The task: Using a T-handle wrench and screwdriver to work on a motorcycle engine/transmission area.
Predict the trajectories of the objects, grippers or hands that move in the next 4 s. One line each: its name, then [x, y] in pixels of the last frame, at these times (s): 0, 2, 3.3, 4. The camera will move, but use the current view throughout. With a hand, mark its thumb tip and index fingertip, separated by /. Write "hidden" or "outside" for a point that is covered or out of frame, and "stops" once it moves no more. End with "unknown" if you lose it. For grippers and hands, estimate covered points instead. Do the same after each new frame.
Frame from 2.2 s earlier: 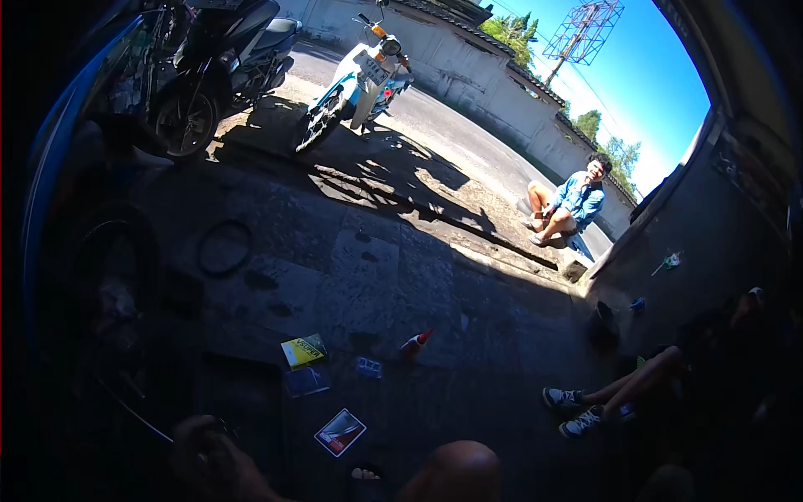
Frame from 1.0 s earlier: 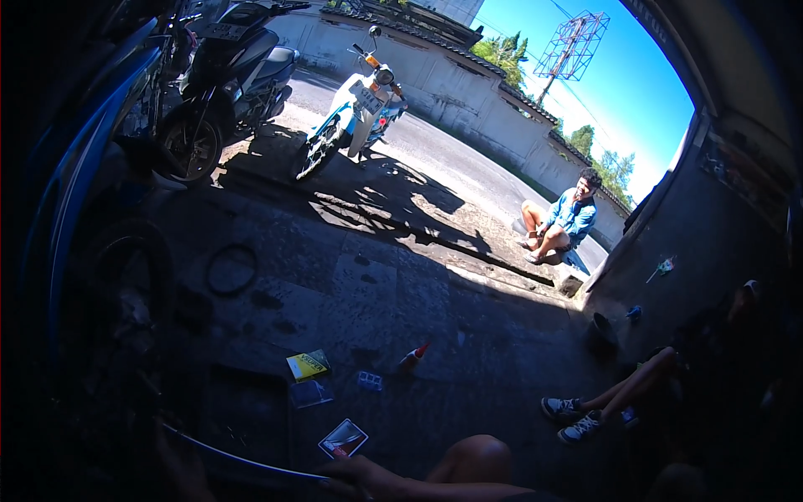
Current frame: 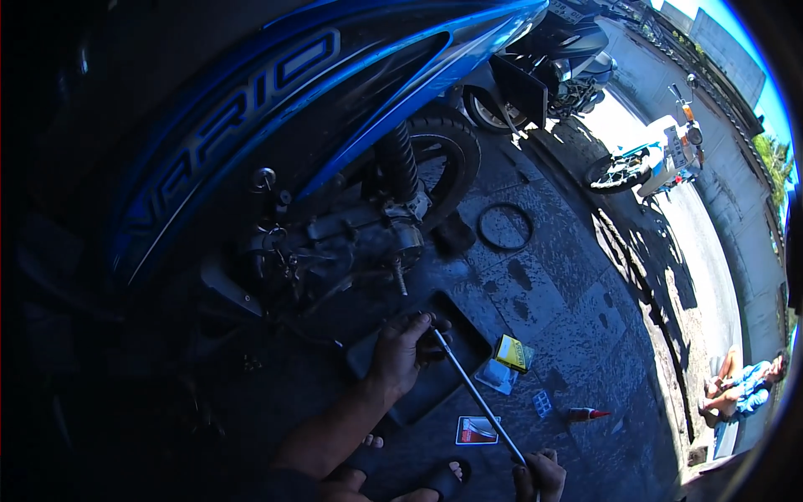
T-handle socket wrench: [478, 397] [439, 310] [444, 310] [426, 307]
left hand: [423, 316]/[431, 318] [471, 348]/[479, 366] [474, 329]/[470, 341] [446, 322]/[453, 333]
right hand: [520, 464]/[522, 457] [450, 403]/[448, 398] [496, 457]/[485, 444] [457, 374]/[469, 340]

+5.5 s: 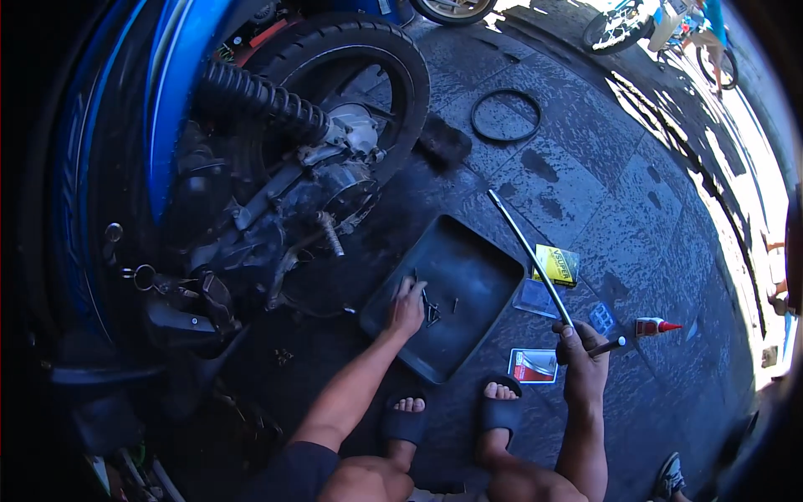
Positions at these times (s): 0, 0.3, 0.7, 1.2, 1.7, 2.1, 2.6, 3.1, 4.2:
T-handle socket wrench: [534, 264] [521, 262] [480, 297] [475, 296] [455, 228] [463, 206] [424, 229] [409, 233] [423, 227]
steel bolt: hidden hidden [421, 266] [408, 219] [360, 160] [353, 156] hidden hidden hidden
left hand: [417, 296]/[420, 288] [418, 293]/[417, 287] [414, 253]/[420, 266] [410, 225]/[418, 230] [388, 179]/[387, 168] [387, 172]/[387, 162] [481, 266]/[503, 284] [467, 264]/[480, 292] [466, 260]/[482, 261]
right hand: [566, 325]/[557, 325] [558, 327]/[548, 329] [525, 355]/[519, 355] [521, 358]/[519, 353] [518, 297]/[521, 287] [530, 259]/[533, 250] [486, 288]/[467, 309] [491, 355]/[490, 356] [451, 412]/[437, 402]

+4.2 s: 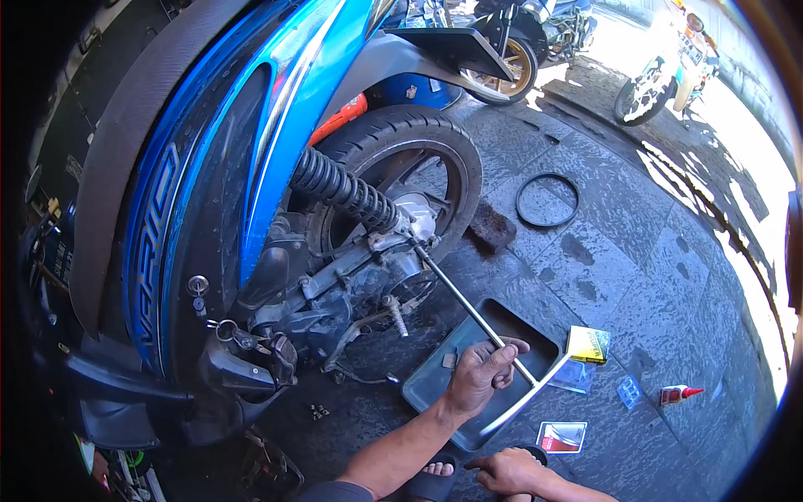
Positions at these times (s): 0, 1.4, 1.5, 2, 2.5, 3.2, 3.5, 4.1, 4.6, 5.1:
T-handle socket wrench: [477, 316] [469, 305] [468, 307] [529, 330] [515, 370] [502, 362] [508, 328] [506, 315] [486, 323] [491, 319]
steel bolt: hidden hidden hidden hidden [451, 348] [449, 306] [445, 266] [434, 262] hidden hidden
left hand: [512, 346]/[524, 346] [593, 354]/[587, 327] [511, 342]/[517, 344] [469, 375]/[459, 373] [454, 349]/[458, 353] [453, 305]/[460, 310] [452, 278]/[460, 272] [441, 272]/[447, 264] [523, 345]/[536, 364] [520, 332]/[530, 350]
right hand: [481, 476]/[469, 467] [506, 378]/[513, 351] [519, 370]/[514, 361] [561, 380]/[551, 381] [547, 411]/[542, 410] [544, 412]/[545, 403] [549, 382]/[550, 373] [547, 354]/[549, 343] [512, 409]/[502, 398] [502, 473]/[502, 466]

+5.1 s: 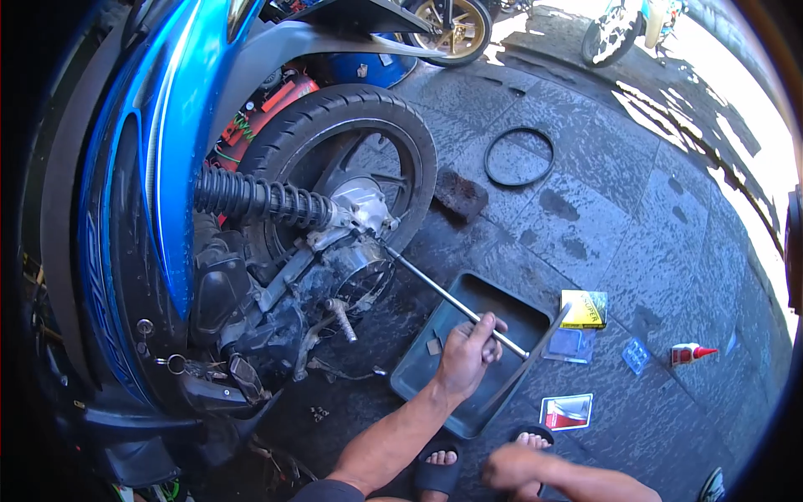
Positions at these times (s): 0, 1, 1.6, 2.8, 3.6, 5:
T-handle socket wrench: [457, 302] [454, 299] [455, 293] [453, 302] [472, 354] [462, 347]
left hand: [492, 313]/[508, 331] [484, 323]/[501, 325] [483, 317]/[493, 316] [479, 350]/[479, 341] [398, 292]/[407, 297] [397, 291]/[403, 294]
right hand: [501, 461]/[503, 452] [480, 459]/[474, 451] [504, 337]/[518, 300] [493, 340]/[498, 333] [517, 386]/[514, 378] [511, 389]/[515, 376]

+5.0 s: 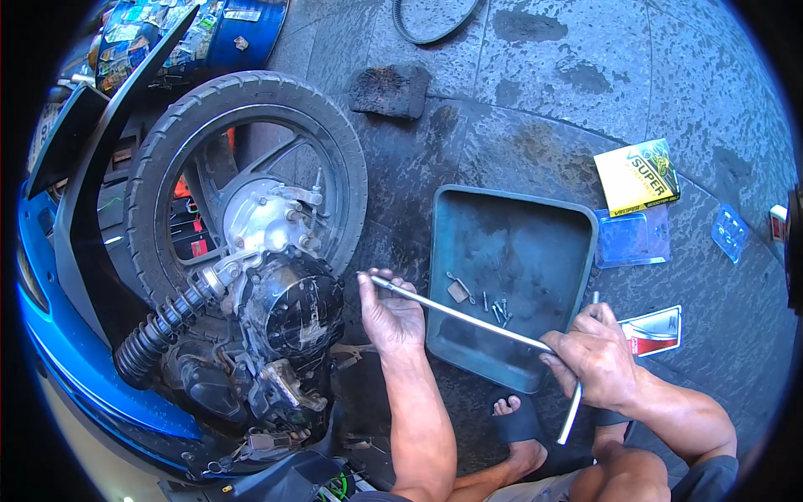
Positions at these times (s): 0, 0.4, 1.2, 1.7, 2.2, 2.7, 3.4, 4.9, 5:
T-handle socket wrench: [467, 318] [444, 315] [429, 318] [432, 324] [422, 315] [434, 305] [431, 312] [552, 239] [667, 230]
steel bolt: [364, 275] [338, 276] hidden hidden hidden hidden hidden hidden hidden
left hand: [366, 273]/[377, 270] [351, 285]/[351, 268] [474, 322]/[517, 326] [477, 324]/[501, 340] [468, 308]/[489, 323] [458, 306]/[478, 319] [475, 306]/[493, 315] [467, 304]/[464, 296] [486, 306]/[481, 299]
right hand: [550, 358]/[551, 340] [520, 352]/[520, 331] [492, 342]/[488, 366] [524, 403]/[503, 373] [517, 407]/[493, 384] [527, 384]/[501, 352] [517, 381]/[528, 351] [617, 324]/[620, 294] [675, 319]/[686, 292]

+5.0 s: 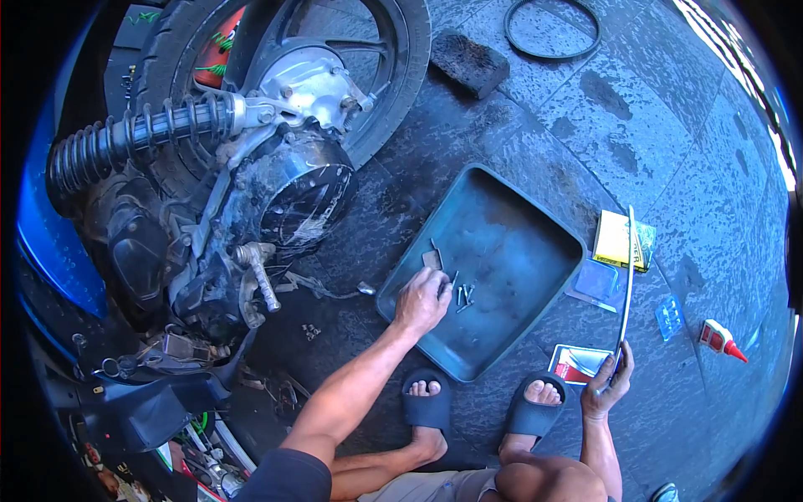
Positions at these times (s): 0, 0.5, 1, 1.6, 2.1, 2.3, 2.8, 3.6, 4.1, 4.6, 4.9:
T-handle socket wrench: [629, 289] [625, 309] stops
small metal bracket with wire guide: [432, 259] [432, 259] [434, 264] [399, 267] [312, 232] [310, 235] [298, 237] [299, 235] stops
steel bolt: hidden [478, 307] hidden hidden hidden hidden [325, 216] [308, 220] hidden hidden hidden
left hand: [447, 285]/[444, 277] [475, 315]/[475, 316] [422, 254]/[425, 246] [375, 264]/[377, 260] [298, 243]/[299, 230] [293, 244]/[302, 230] [284, 246]/[295, 229] [276, 248]/[293, 231] [281, 248]/[287, 237] [281, 249]/[289, 239] [280, 251]/[294, 237]
right hand: [610, 357]/[624, 341] [524, 354]/[524, 316] [483, 279]/[477, 275] [414, 255]/[416, 250] [318, 215]/[317, 214] [317, 214]/[316, 215] [337, 230]/[329, 213] [316, 224]/[323, 223] [474, 267]/[474, 266] [454, 275]/[453, 271] [327, 269]/[326, 261]

